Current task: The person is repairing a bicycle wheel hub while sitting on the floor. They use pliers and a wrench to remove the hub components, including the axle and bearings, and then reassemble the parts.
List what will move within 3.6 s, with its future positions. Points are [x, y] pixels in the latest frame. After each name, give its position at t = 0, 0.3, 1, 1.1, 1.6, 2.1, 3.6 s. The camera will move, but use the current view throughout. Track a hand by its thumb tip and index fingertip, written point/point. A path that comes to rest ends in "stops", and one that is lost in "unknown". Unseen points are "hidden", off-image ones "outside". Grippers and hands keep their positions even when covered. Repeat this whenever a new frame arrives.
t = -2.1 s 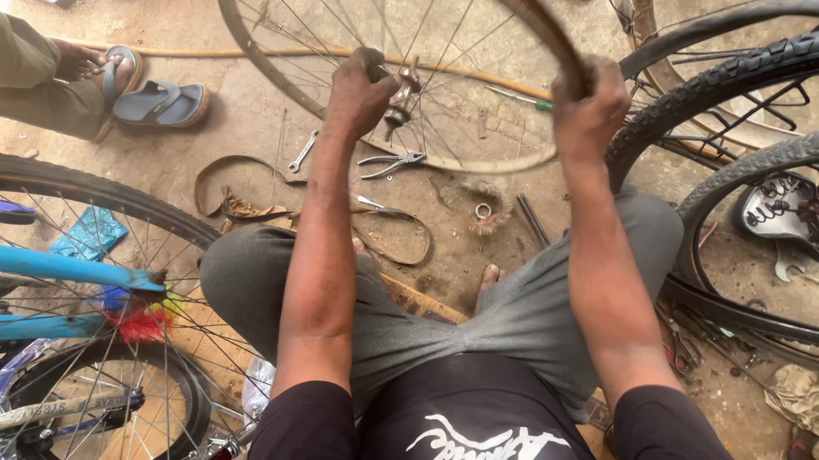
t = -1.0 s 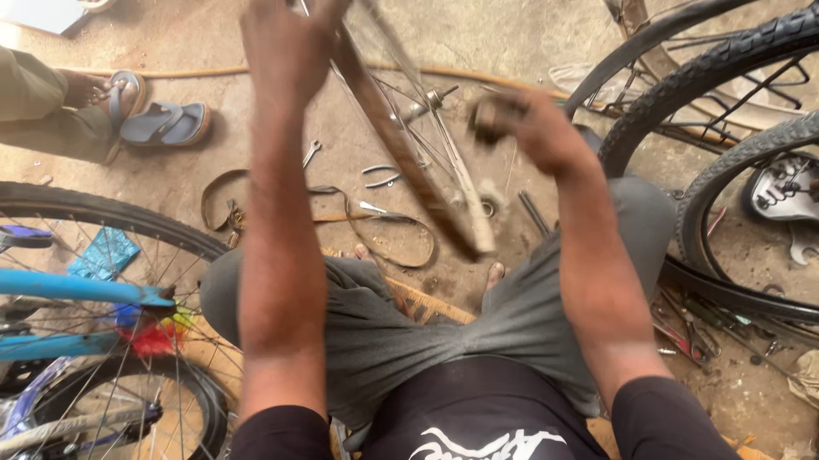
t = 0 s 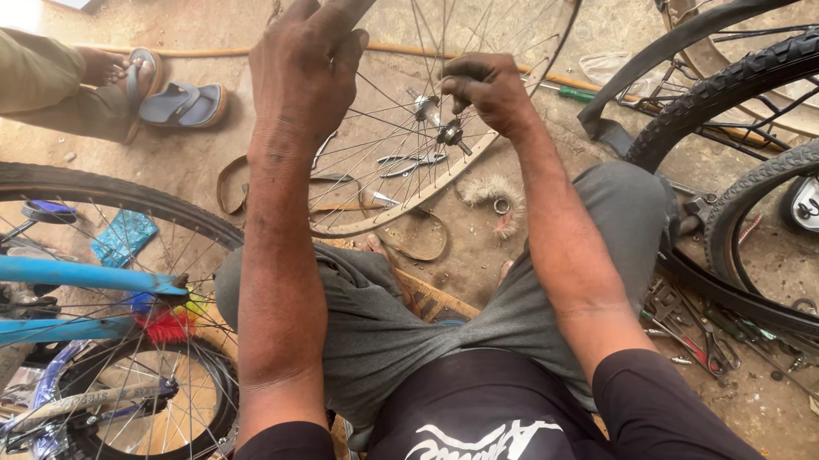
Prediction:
bare spoked bicycle wheel with rusty rim: [433, 115] [430, 109] [420, 108] [424, 103] [425, 112] [429, 112] [452, 130]
left hand: [357, 32]/[360, 4] [331, 29]/outside [310, 17]/[303, 7] [309, 14]/[301, 1] [316, 18]/[299, 7] [336, 34]/outside [406, 69]/outside
right hand: [447, 80]/[443, 75] [495, 66]/[494, 65] [516, 114]/[515, 116] [524, 109]/[524, 113] [472, 129]/[472, 134] [512, 94]/[508, 95] [511, 69]/[511, 57]

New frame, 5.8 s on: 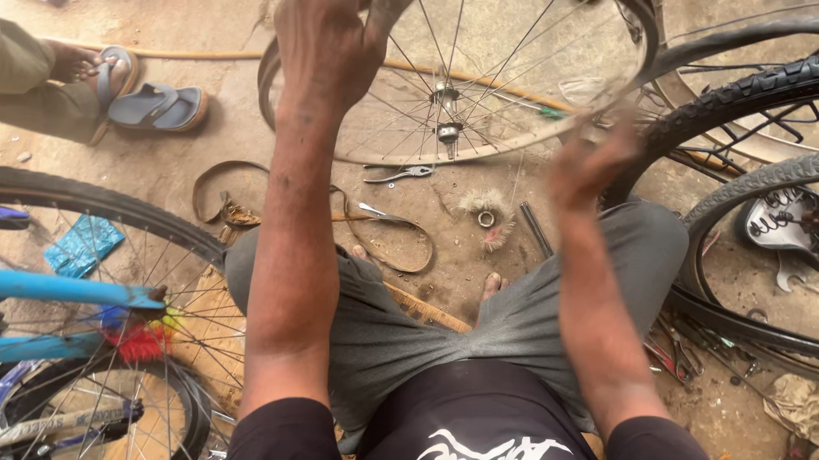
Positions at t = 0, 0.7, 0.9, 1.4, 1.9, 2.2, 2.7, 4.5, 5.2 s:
bare spoked bicycle wheel with rusty rim: hidden [446, 96] [445, 98] [457, 103] [466, 101] [490, 104] [495, 99] hidden [461, 86]
right hand: [574, 101]/[592, 84] [501, 155]/[498, 153] [497, 158]/[495, 157] [513, 150]/[507, 156] [496, 129]/[493, 128] [628, 40]/[633, 14] [581, 43]/outside unknown

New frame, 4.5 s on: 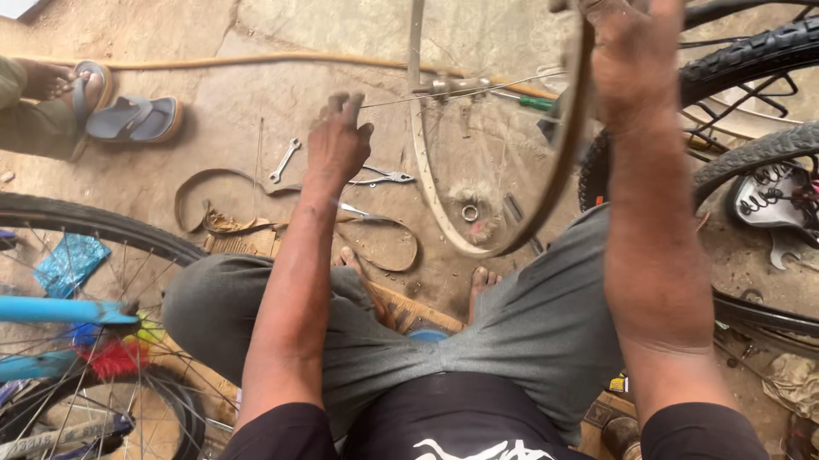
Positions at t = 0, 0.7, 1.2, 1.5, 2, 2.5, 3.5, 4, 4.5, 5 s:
bare spoked bicycle wheel with rusty rim: hidden [425, 84] [386, 63] [371, 63] [393, 68] [372, 70] [357, 71] [357, 75] [360, 84] [414, 80]
left hand: [363, 126]/[355, 103] [319, 28]/[319, 8] [330, 48]/outside [273, 31]/outside [354, 52]/[294, 8] [319, 86]/[276, 32] [284, 15]/outside [354, 22]/outside outside [399, 94]/[397, 95]

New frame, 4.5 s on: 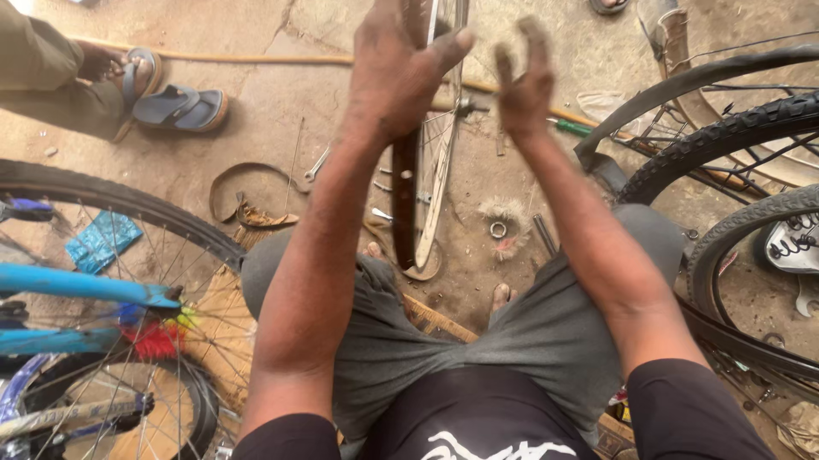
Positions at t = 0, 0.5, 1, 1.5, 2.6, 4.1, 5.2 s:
bare spoked bicycle wheel with rusty rim: [438, 102] [496, 106] [497, 98] [526, 104] [490, 109] [503, 104] [504, 101]
left hand: [463, 24]/[441, 10] [455, 113]/[452, 113] [385, 190]/[382, 183] [516, 188]/[503, 136] [411, 62]/[406, 53] [469, 72]/[446, 37] [452, 53]/[441, 23]
right hand: [490, 57]/[510, 30] [530, 132]/[573, 35] [596, 59]/[594, 40] [610, 44]/[563, 47] [458, 173]/[458, 176] [470, 163]/[464, 161] [480, 155]/[481, 150]

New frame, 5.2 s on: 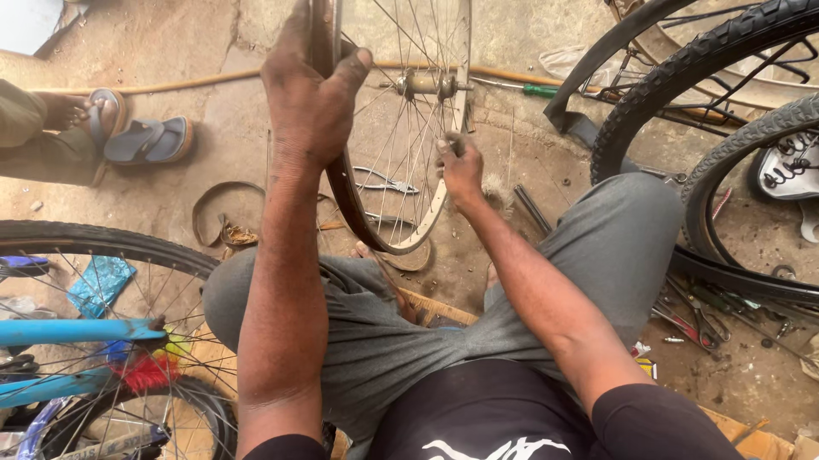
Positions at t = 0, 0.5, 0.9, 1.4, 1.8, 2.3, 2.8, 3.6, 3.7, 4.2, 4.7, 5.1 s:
bare spoked bicycle wheel with rusty rim: [425, 84] [438, 86] [435, 82] [436, 84] [432, 87] [447, 91] [455, 95] [447, 94] [441, 92] [433, 92] [453, 79] [479, 66]
left hand: [361, 50]/[343, 23] [394, 62]/[351, 2] [342, 43]/outside [363, 53]/[345, 13] [369, 64]/[333, 3] [395, 56]/[411, 33] [400, 121]/[398, 124] [417, 154]/[422, 149] [405, 148]/[412, 148] [397, 121]/[400, 121] [372, 54]/[380, 50] [426, 86]/[396, 2]
right hand: [439, 142]/[440, 138] [423, 167]/[428, 151] [453, 152]/[452, 151] [518, 89]/[495, 97] [554, 80]/[549, 79] [500, 105]/[490, 116] [451, 144]/[471, 123] [439, 146]/[460, 124] [438, 141]/[461, 120] [423, 144]/[443, 127] [463, 119]/[458, 121] [472, 95]/[468, 99]

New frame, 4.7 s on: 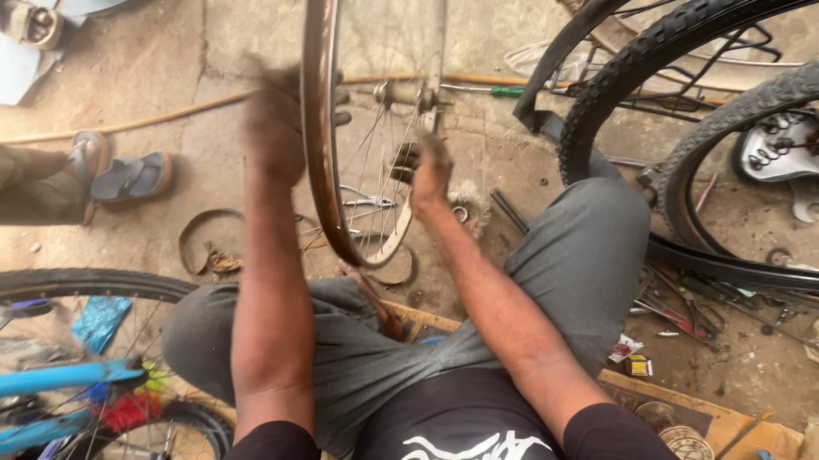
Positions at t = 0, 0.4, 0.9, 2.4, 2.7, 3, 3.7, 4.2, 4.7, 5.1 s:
bare spoked bicycle wheel with rusty rim: [402, 93] [403, 92] [390, 111] [330, 124] [326, 126] [334, 128] [333, 117] stops
left hand: [303, 83]/[316, 76] [354, 116]/[293, 42] [335, 130]/[267, 67] [279, 111]/[248, 88] [277, 113]/[246, 87] [294, 113]/[276, 88] [333, 123]/[268, 69] [332, 130]/[282, 81] [350, 129]/[306, 88] [340, 140]/[305, 107]
right hand: [422, 131]/[421, 131] [431, 104]/[428, 107] [548, 96]/[533, 99] [368, 160]/[368, 142] [374, 160]/[386, 152] [379, 164]/[384, 155] [388, 160]/[395, 149] [374, 159]/[374, 153] [376, 157]/[383, 162] [374, 164]/[375, 163]

